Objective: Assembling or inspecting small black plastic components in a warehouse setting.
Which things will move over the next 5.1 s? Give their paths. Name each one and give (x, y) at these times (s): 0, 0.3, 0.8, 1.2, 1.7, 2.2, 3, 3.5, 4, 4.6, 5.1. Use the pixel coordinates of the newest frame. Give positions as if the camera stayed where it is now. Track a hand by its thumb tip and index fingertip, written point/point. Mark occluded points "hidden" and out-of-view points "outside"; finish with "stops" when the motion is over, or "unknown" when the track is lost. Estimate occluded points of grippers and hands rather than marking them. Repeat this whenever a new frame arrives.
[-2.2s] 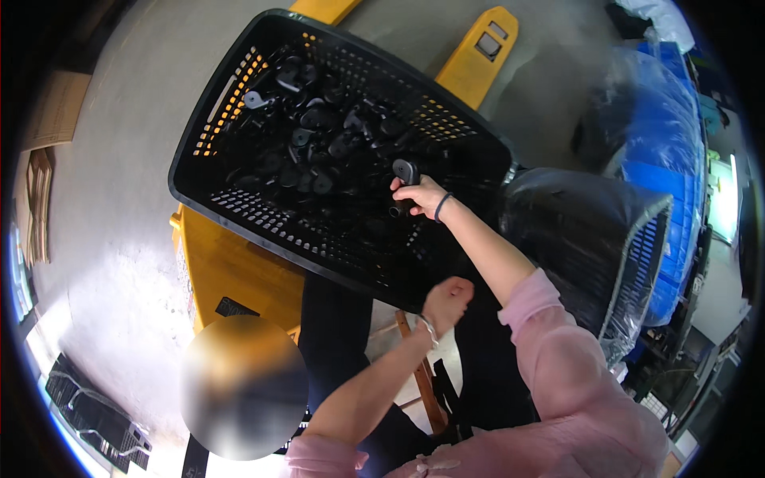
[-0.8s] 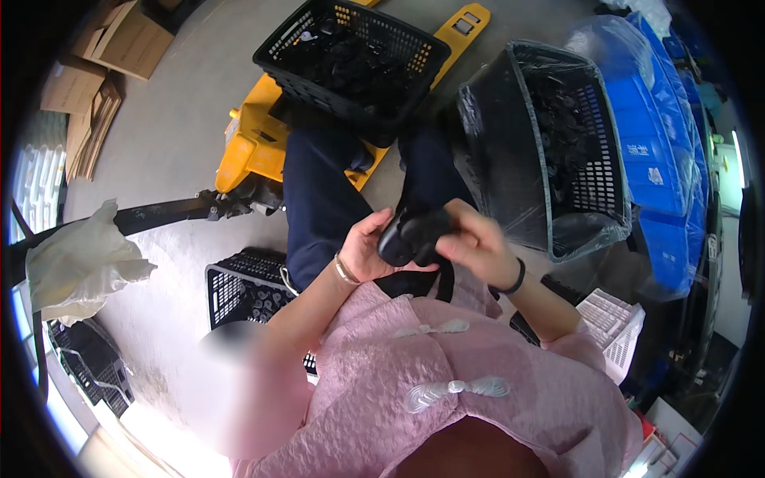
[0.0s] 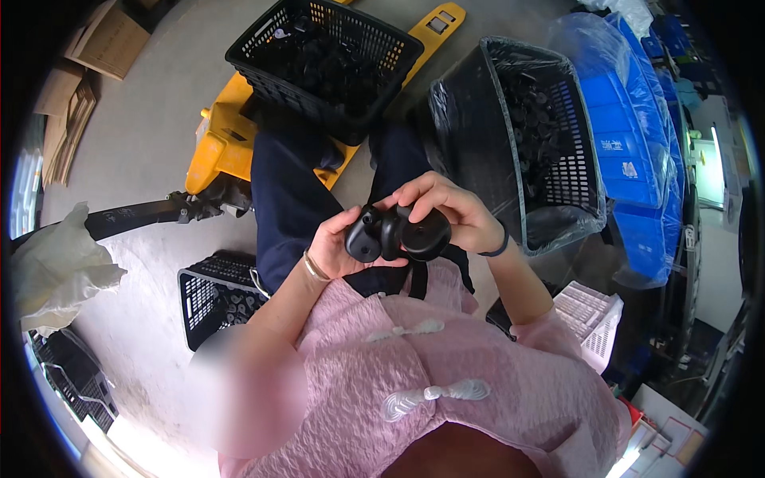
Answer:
black plastic caster housing: (426, 231) (416, 213) (413, 176) (426, 139) (424, 140) (443, 189) hidden hidden hidden hidden hidden
black plastic caster housing: (392, 234) (391, 240) (397, 229) (397, 228) (395, 230) (395, 230) (386, 210) (394, 187) (384, 209) (391, 201) (441, 194)
black plastic caster housing: (363, 238) (364, 238) (363, 237) (364, 235) (365, 238) (364, 236) (361, 224) stops
left hand: (354, 202)/(398, 200) (356, 201)/(401, 206) (357, 201)/(401, 199) (358, 202)/(402, 196) (358, 204)/(402, 197) (357, 201)/(402, 196) (350, 192)/(384, 182) (355, 195)/(375, 185) (370, 206)/(375, 193) (371, 205)/(378, 189) unknown
right hand: (421, 239)/(412, 221) (421, 221)/(407, 195) (417, 200)/(401, 169) (447, 155)/(417, 139) (444, 159)/(414, 127) (430, 184)/(434, 171) (391, 239)/(399, 193) (410, 202)/(399, 184) (411, 225)/(393, 202) (415, 213)/(402, 195) (457, 194)/(431, 181)

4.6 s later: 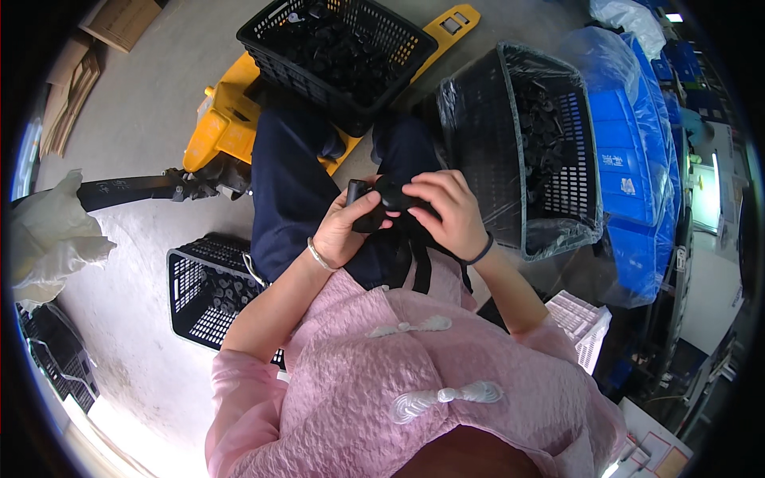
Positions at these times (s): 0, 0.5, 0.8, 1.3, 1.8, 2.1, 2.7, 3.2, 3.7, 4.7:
black plastic caster housing: (397, 194) (449, 191) (468, 229) (482, 199) hidden hidden hidden hidden hidden hidden
black plastic caster housing: (363, 208) (363, 209) (363, 210) (363, 211) (378, 221) (384, 210) (401, 198) (420, 187) (429, 196) hidden
right hand: (420, 208)/(410, 188) (465, 193)/(440, 176) (486, 225)/(468, 202) (494, 206)/(477, 182) (492, 163)/(495, 135) (403, 194)/(393, 189) (421, 209)/(414, 183) (417, 206)/(412, 178) (414, 199)/(410, 177) (482, 108)/(469, 99)

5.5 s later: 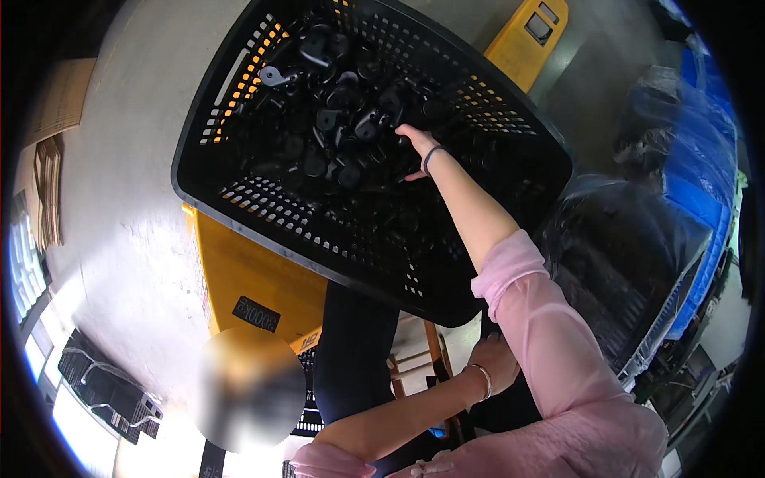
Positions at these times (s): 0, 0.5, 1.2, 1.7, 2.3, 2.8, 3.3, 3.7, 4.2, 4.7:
black plastic caster housing: hidden hidden (534, 360) outside outside outside outside outside outside outside
left hand: (516, 360)/(517, 350) (527, 355)/(523, 345) (473, 342)/(496, 337) outside/(492, 477) outside/(500, 475) outside outside outside outside/(498, 476) outside/(497, 474)
right hand: (395, 128)/(410, 132) (379, 158)/(402, 138) (517, 383)/(541, 330) outside outside outside outside outside outside outside

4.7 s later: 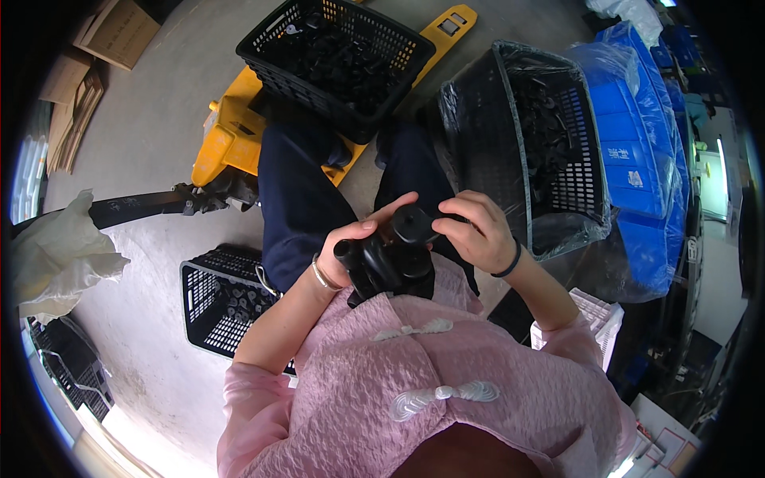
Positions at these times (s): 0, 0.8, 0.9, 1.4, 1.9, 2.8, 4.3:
black plastic caster housing: (380, 259) (408, 219) (418, 203) (428, 195) (478, 219) hidden hidden
black plastic caster housing: hidden hidden (417, 259) (416, 263) (415, 230) (460, 224) hidden
black plastic caster housing: (353, 261) (370, 257) (369, 257) (368, 257) (379, 266) (377, 262) (399, 249)
left hand: (370, 217)/(415, 197) (365, 198)/(410, 213) (368, 196)/(419, 214) (367, 197)/(422, 216) (389, 222)/(426, 216) (381, 210)/(427, 214) (381, 187)/(420, 211)
right hand: (445, 228)/(438, 222) (424, 240)/(413, 195) (435, 225)/(420, 189) (444, 215)/(435, 177) (465, 217)/(454, 198) (445, 241)/(448, 210) (400, 237)/(391, 201)

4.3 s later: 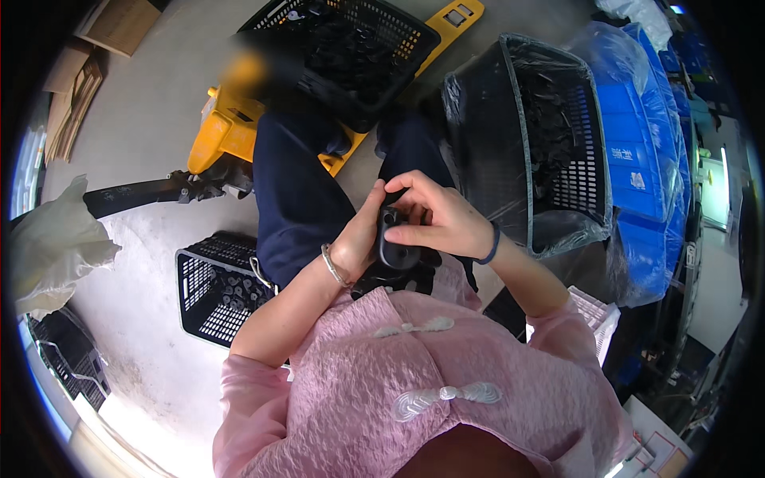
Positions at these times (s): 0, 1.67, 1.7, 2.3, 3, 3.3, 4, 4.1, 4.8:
black plastic caster housing: hidden (431, 190) (433, 191) (430, 220) hidden hidden hidden hidden hidden
black plastic caster housing: hidden (417, 253) (418, 254) (419, 257) (408, 234) (409, 227) (429, 197) (437, 193) (408, 199)
black plastic caster housing: hidden (381, 269) (381, 268) (382, 271) (368, 278) (369, 276) (367, 262) (366, 260) (366, 253)
left hand: (380, 177)/(420, 203) (405, 227)/(421, 203) (404, 227)/(421, 204) (406, 240)/(417, 195) (391, 240)/(411, 198) (393, 236)/(408, 196) (382, 224)/(403, 205) (378, 219)/(397, 202) (386, 205)/(396, 193)
right hand: (398, 230)/(389, 193) (441, 210)/(440, 184) (442, 212)/(440, 185) (427, 231)/(424, 198) (545, 169)/(570, 140) (421, 241)/(413, 214) (443, 213)/(436, 180) (447, 209)/(442, 176) (427, 215)/(422, 187)

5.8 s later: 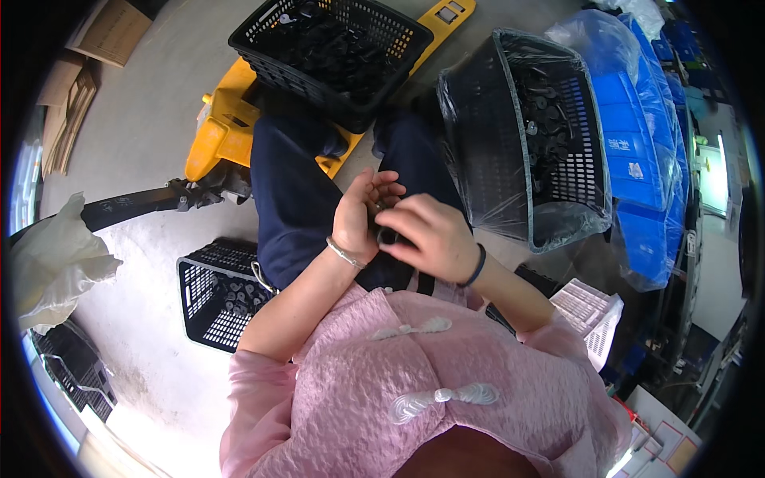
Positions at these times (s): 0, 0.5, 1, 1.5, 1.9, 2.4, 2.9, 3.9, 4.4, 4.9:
black plastic caster housing: (387, 227) (411, 190) (410, 188) (413, 191) (421, 201) (547, 127) hidden hidden hidden hidden
handful of black plastic caster housings: hidden hidden hidden hidden hidden hidden hidden (316, 67) (300, 85) (330, 69)
left hand: (368, 170)/(393, 173) (392, 206)/(392, 172) (378, 198)/(385, 175) (395, 204)/(397, 169) (398, 216)/(407, 185) (393, 202)/(403, 186) (422, 165)/(424, 162) (429, 150)/(433, 155) (437, 164)/(443, 170) (429, 158)/(427, 169)
right hand: (388, 248)/(384, 215) (425, 203)/(422, 175) (438, 187)/(413, 198) (435, 191)/(401, 204) (420, 213)/(411, 186) (547, 135)/(568, 114) (369, 86)/(375, 72) (302, 72)/(324, 64) (289, 87)/(302, 85) (324, 58)/(323, 59)

